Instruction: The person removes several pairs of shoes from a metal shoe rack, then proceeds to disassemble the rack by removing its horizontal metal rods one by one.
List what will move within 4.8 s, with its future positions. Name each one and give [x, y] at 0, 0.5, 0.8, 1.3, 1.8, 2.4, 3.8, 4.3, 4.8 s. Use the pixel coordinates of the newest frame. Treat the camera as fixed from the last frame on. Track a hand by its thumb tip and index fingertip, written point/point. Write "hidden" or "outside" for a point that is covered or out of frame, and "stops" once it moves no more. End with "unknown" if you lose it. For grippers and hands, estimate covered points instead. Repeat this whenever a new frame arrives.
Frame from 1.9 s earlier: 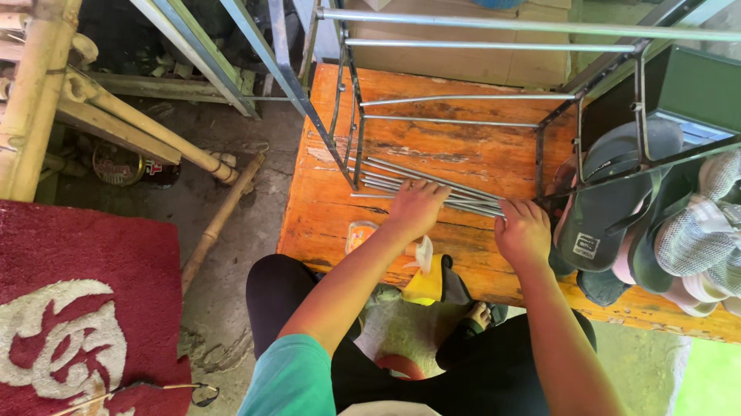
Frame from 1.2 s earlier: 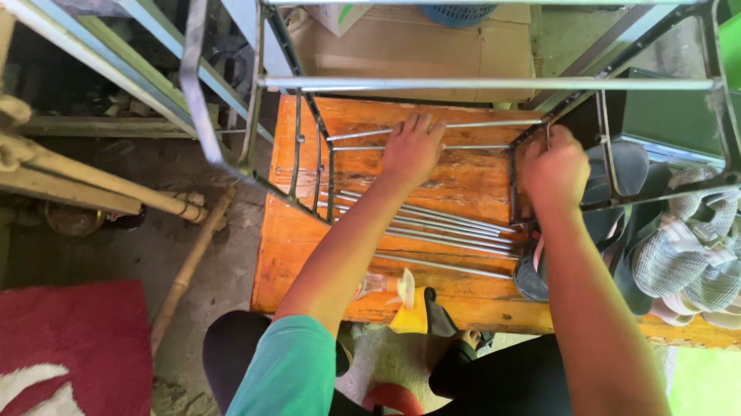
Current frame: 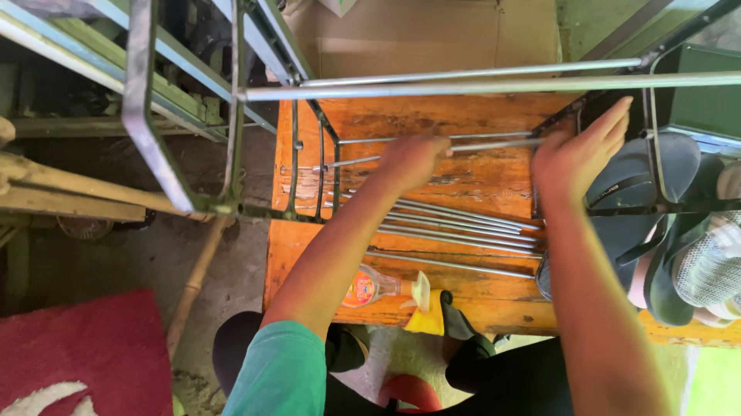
silver metal rod: [438, 150] [440, 215] [440, 214] [428, 225] hidden hidden hidden hidden hidden
silver metal rod: [498, 86] [498, 86] [498, 86] [498, 86] [498, 86] [499, 83] [460, 103] [448, 198] [531, 400]
black ladder-shaped rack side frame: [255, 139] [255, 139] [255, 139] [255, 139] [255, 139] [264, 119] [291, 136] [286, 127] [259, 133]
black ladder-shaped rack side frame: [643, 139] [641, 161] [641, 161] [641, 161] [641, 161] [641, 161] [641, 161] [641, 161] [656, 204]
left hand: [442, 154]/[448, 154] [419, 222]/[416, 217] [416, 220]/[416, 203] [416, 203]/[416, 181] [342, 251]/[328, 247] [225, 65]/[256, 97] [269, 73]/[279, 83] [245, 53]/[263, 79] outside
right hand: [561, 138]/[608, 108] [470, 226]/[469, 220] [469, 231]/[472, 214] [476, 204]/[479, 186] [366, 164]/[361, 143] [235, 111]/[247, 99] [274, 93]/[284, 95] [228, 122]/[241, 126] [730, 154]/[740, 146]

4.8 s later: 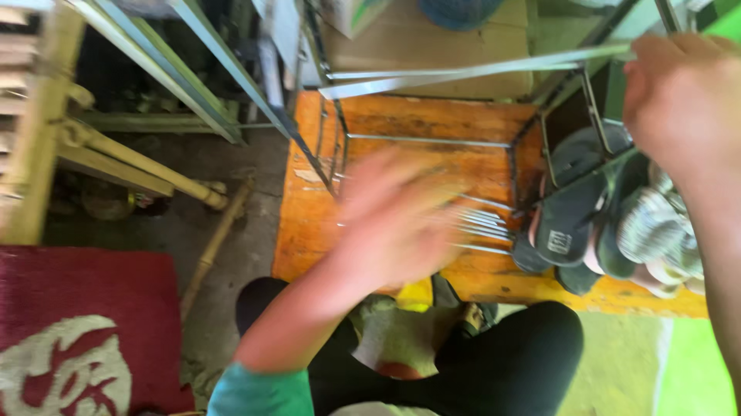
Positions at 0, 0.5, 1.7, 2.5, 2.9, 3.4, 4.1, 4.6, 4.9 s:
silver metal rod: [486, 70] [499, 61] [450, 178] [438, 175] stops
silver metal rod: hidden hidden hidden hidden hidden outside outside [462, 1] [480, 26]
black ladder-shaped rack side frame: [303, 110] [303, 110] [303, 110] [303, 110] [303, 110] [309, 63] [286, 83] [293, 87] [224, 115]
black ladder-shaped rack side frame: [596, 127] [607, 114] [585, 109] [558, 112] [491, 63] stops
left hand: [457, 165]/[438, 119] [559, 57]/[551, 46] [501, 176]/[499, 174] [369, 237]/[366, 236] [222, 65]/[226, 53] outside outside outside outside/[185, 17]
right hand: [634, 78]/[640, 72] [667, 29]/[677, 23] [656, 46]/[656, 33] [595, 56]/[605, 29] [444, 45]/[457, 14] outside outside [384, 28]/[397, 4] [472, 28]/[474, 5]

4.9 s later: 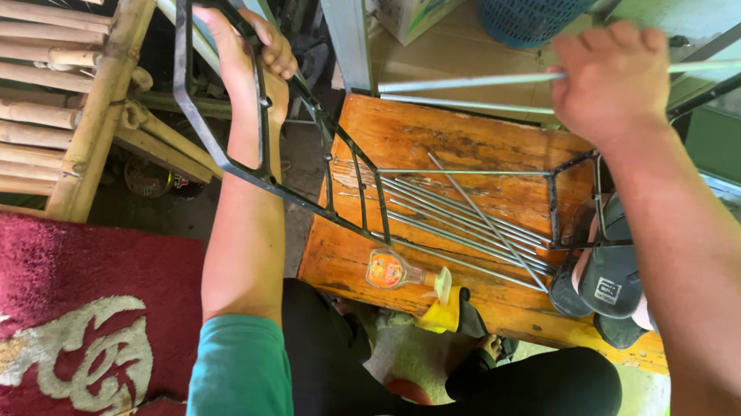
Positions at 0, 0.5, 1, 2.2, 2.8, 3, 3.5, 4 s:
silver metal rod: [567, 76] [522, 98] [522, 98] [522, 98] [522, 98] [522, 98] [522, 98] [495, 115]
black ladder-shaped rack side frame: [284, 133] [317, 137] [318, 127] [389, 215] [389, 238] [388, 216] [435, 210] [435, 210]
black ladder-shaped rack side frame: [625, 196] [625, 196] [625, 196] outside outside outside outside outside
left hand: [202, 17]/[267, 41] [290, 65]/[343, 70] [352, 79]/[352, 69] [372, 176]/[362, 170] [367, 290]/[383, 246] [354, 213]/[373, 231] [430, 239]/[430, 251] [624, 123]/[625, 59]
right hand: [561, 79]/[567, 56] [462, 193]/[467, 185] [632, 134]/[700, 109] outside [731, 93]/outside [736, 97]/outside [729, 101]/outside [699, 97]/[721, 59]

